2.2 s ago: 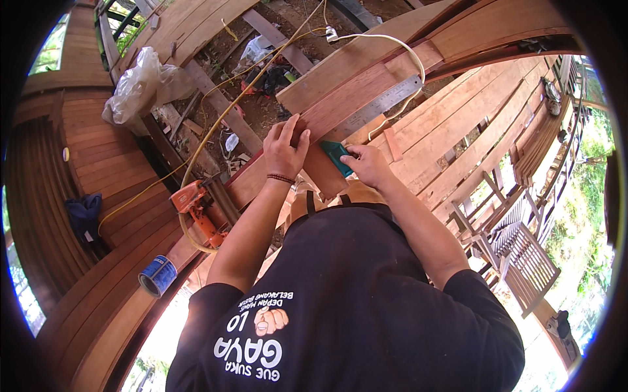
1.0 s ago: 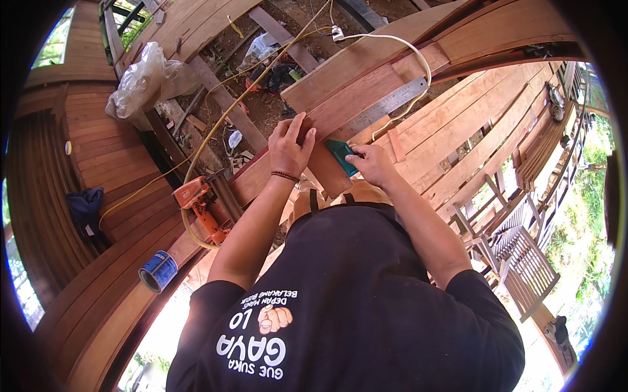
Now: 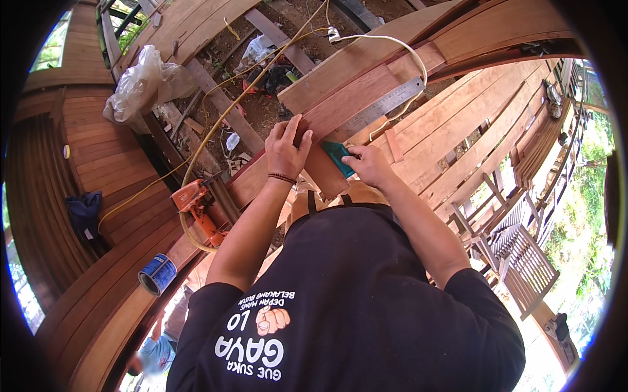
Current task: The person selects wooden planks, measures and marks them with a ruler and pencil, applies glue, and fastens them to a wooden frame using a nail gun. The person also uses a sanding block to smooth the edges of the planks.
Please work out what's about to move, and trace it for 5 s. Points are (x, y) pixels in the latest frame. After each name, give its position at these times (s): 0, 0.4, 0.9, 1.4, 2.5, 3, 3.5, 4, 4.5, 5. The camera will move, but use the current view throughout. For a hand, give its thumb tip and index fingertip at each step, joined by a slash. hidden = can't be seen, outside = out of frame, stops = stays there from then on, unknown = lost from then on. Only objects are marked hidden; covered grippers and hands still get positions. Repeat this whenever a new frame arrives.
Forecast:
metal try square with teal handle: (360, 121) (361, 120) (393, 137) (378, 124) (362, 118) stops
right hand: (345, 159)/(347, 159) (347, 160)/(348, 159) (375, 173)/(376, 168) (361, 163)/(362, 160) (345, 155)/(346, 153) stops

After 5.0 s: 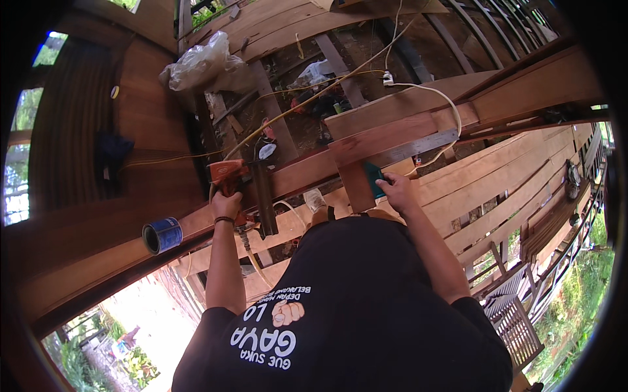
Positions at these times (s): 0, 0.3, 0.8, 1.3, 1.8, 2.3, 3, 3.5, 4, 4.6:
orange pneumatic nail gun: (237, 186) (234, 187) (245, 174) (269, 166) (313, 169) (320, 167) stops
left hand: (237, 193)/(231, 193) (240, 195)/(235, 188) (245, 183)/(238, 178) (269, 176)/(267, 174) (311, 186)/(307, 178) stops

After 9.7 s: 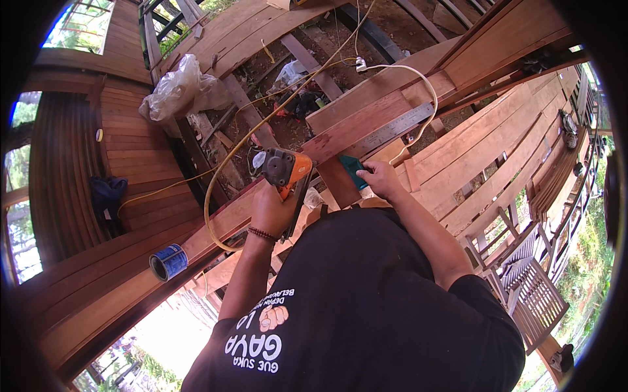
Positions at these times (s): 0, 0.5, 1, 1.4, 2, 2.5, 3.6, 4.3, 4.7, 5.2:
orange pneumatic nail gun: (286, 177) (287, 177) (278, 181) (247, 192) (235, 197) (228, 188) (231, 188) (230, 187) (230, 204) (234, 202)
left hand: (292, 194)/(285, 189) (291, 193)/(285, 189) (283, 197)/(280, 186) (255, 200)/(253, 196) (244, 206)/(243, 204) (238, 196)/(236, 195) (241, 196)/(238, 195) (238, 192)/(234, 191) (230, 203)/(230, 205) (235, 207)/(222, 211)

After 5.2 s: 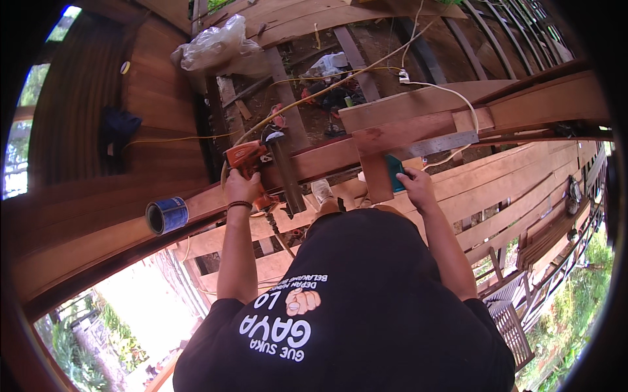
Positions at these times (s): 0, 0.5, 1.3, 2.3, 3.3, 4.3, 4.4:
metal try square with teal handle: (420, 149) (419, 151) (416, 150) (458, 198) (502, 157) (459, 145) (459, 144)
L-shaped wooden plank assembly: (390, 136) (390, 136) (395, 137) (393, 133) (335, 105) (413, 131) (414, 133)
left hand: (257, 174)/(242, 174) (335, 140)/(325, 124) (367, 157)/(369, 125) (379, 149)/(377, 123) (345, 117)/(335, 106) (411, 177)/(405, 132) (412, 178)/(408, 132)
right hand: (398, 175)/(398, 172) (397, 177)/(398, 175) (394, 175)/(393, 174) (430, 209)/(432, 207) (476, 182)/(477, 175) (452, 203)/(452, 198) (450, 203)/(451, 198)

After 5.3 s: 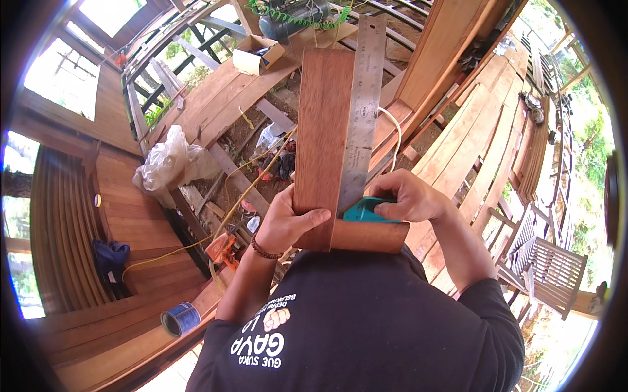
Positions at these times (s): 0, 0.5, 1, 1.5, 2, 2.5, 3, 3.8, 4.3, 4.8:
metal try square with teal handle: (358, 152) (359, 156) (360, 161) (370, 168) (394, 176) (478, 174) (512, 217) (485, 157) (471, 146) (462, 147)
L-shaped wooden plank assembly: (320, 171) (319, 175) (322, 178) (332, 182) (355, 185) (429, 162) (462, 158) (434, 127) (433, 132) (430, 137)
left hand: (329, 212)/(324, 190) (332, 212)/(327, 192) (334, 211)/(331, 190) (339, 214)/(337, 189) (356, 216)/(357, 187) (430, 187)/(429, 170) (458, 171)/(456, 164) (434, 143)/(434, 129) (429, 153)/(433, 139) (423, 161)/(428, 146)
right hand: (380, 211)/(374, 208) (380, 211)/(379, 209) (378, 213)/(376, 210) (374, 226)/(374, 217) (386, 233)/(386, 222) (461, 208)/(462, 209) (496, 220)/(493, 219) (471, 189)/(472, 191) (455, 186)/(458, 187) (447, 189)/(450, 190)

